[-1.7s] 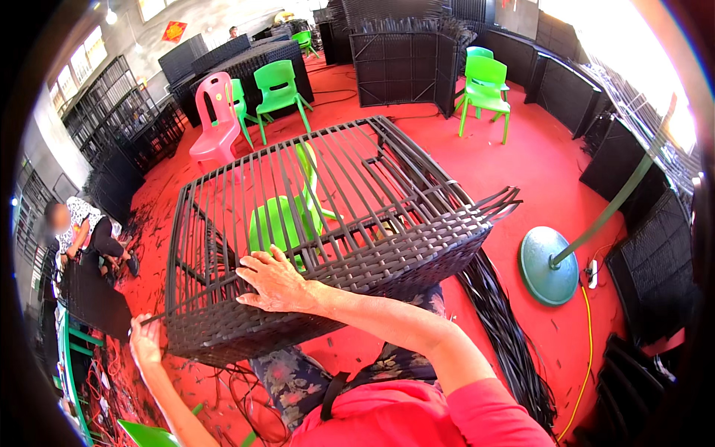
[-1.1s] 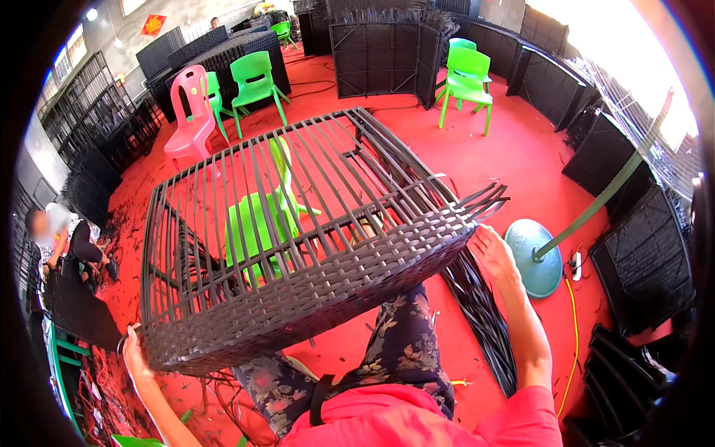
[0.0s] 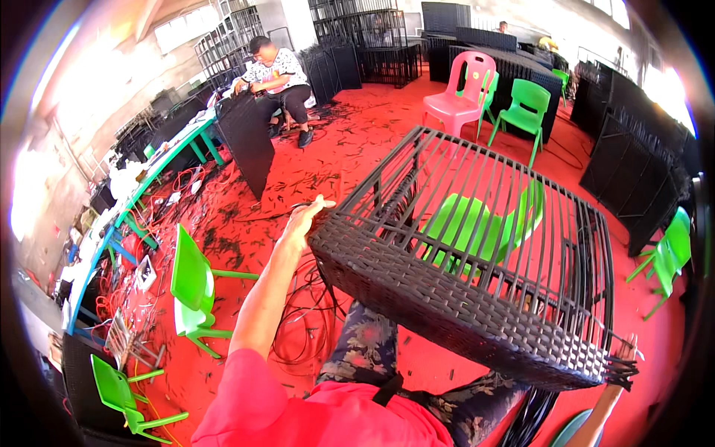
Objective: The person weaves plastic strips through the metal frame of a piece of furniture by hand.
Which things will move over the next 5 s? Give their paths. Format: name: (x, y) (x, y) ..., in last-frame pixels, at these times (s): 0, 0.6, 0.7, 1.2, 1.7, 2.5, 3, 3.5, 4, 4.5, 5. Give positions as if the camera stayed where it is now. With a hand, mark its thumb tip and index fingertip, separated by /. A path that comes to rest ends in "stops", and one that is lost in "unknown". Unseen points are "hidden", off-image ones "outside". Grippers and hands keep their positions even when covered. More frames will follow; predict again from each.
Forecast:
black plastic weaving strip: (475, 272) (488, 280) (487, 284) (480, 285) (482, 286) (479, 290) (489, 297) (474, 283) (474, 283) hidden hidden
left hand: (320, 196)/(329, 200) (296, 186)/(306, 190) (288, 185)/(298, 188) (271, 192)/(282, 194) (289, 188)/(298, 190) (529, 323)/(544, 294) (553, 363)/(571, 326) (540, 343)/(550, 304) (511, 325)/(511, 291) (488, 309)/(483, 277) (430, 281)/(420, 252)
right hand: (633, 324)/(633, 315) (633, 341)/(632, 331) (632, 340)/(630, 332) (626, 342)/(623, 333) (630, 347)/(628, 337) (627, 358)/(625, 344) (632, 358)/(629, 338) (635, 385)/(634, 372) (564, 334)/(577, 316) (570, 336)/(575, 321) (572, 337)/(576, 321)

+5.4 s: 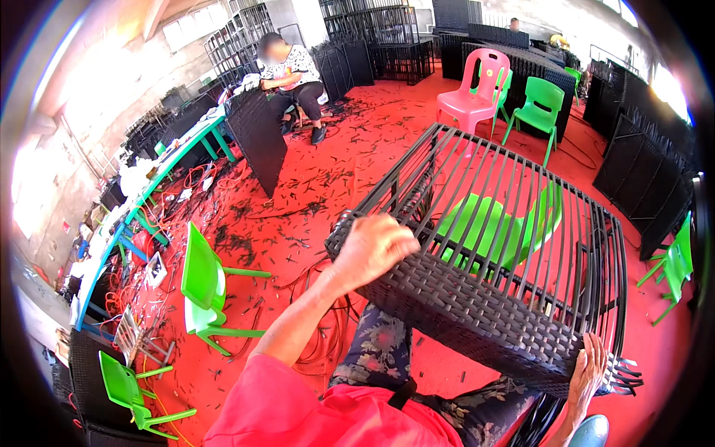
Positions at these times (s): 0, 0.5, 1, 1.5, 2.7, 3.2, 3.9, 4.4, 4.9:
left hand: (410, 244)/(404, 232) (273, 135)/(282, 126) (464, 308)/(471, 271) (457, 305)/(457, 267) (407, 297)/(428, 274) (463, 319)/(477, 286) outside outside outside
right hand: (585, 349)/(589, 333) (585, 351)/(592, 335) (564, 354)/(583, 337) (589, 382)/(607, 371) (504, 424)/(512, 422) (523, 410)/(530, 404) outside outside outside

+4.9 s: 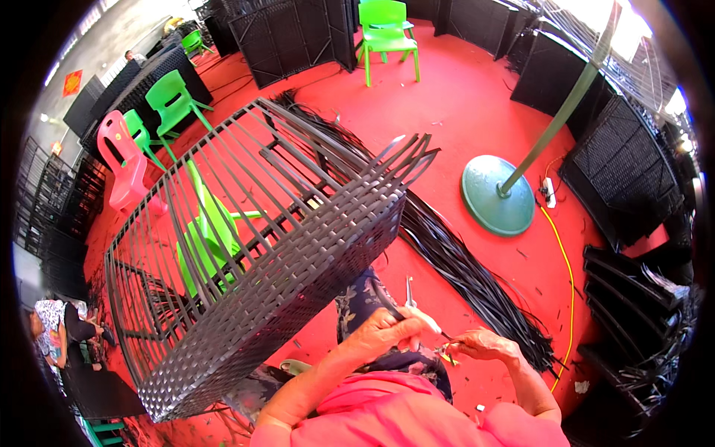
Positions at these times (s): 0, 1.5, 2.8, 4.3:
black plastic weaving strip: (449, 337) (489, 291) (464, 182) (421, 151)
left hand: (419, 318)/(432, 327) (342, 341)/(342, 326) (337, 162)/(335, 157) (339, 175)/(331, 176)
right hand: (453, 346)/(448, 347) (520, 276)/(521, 278) (385, 142)/(387, 142) (385, 130)/(382, 128)

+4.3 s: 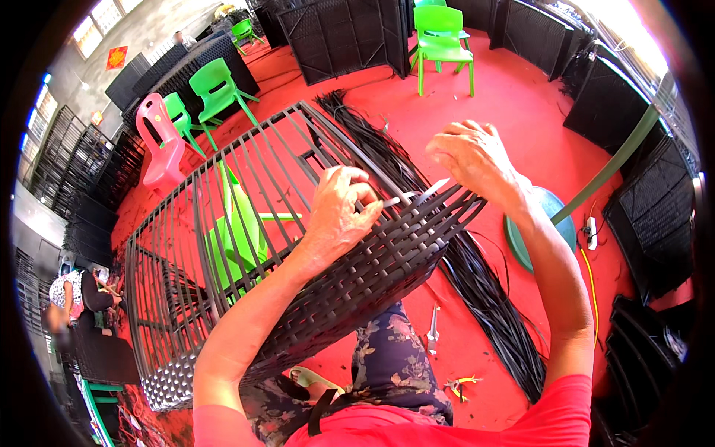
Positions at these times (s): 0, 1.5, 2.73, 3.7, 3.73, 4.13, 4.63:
black plastic weaving strip: (475, 192) (406, 207) (371, 223) (338, 239) (336, 240) (329, 248) (303, 259)
left hand: (378, 208)/(369, 207) (331, 223)/(324, 221) (307, 247)/(309, 244) (266, 264)/(267, 261) (263, 264)/(263, 260) (255, 282)/(257, 275) (226, 284)/(228, 285)
right hand: (437, 161)/(433, 158) (355, 215)/(362, 216) (313, 240)/(325, 235) (273, 254)/(275, 246) (271, 253)/(273, 244) (263, 279)/(280, 276) (237, 289)/(242, 281)

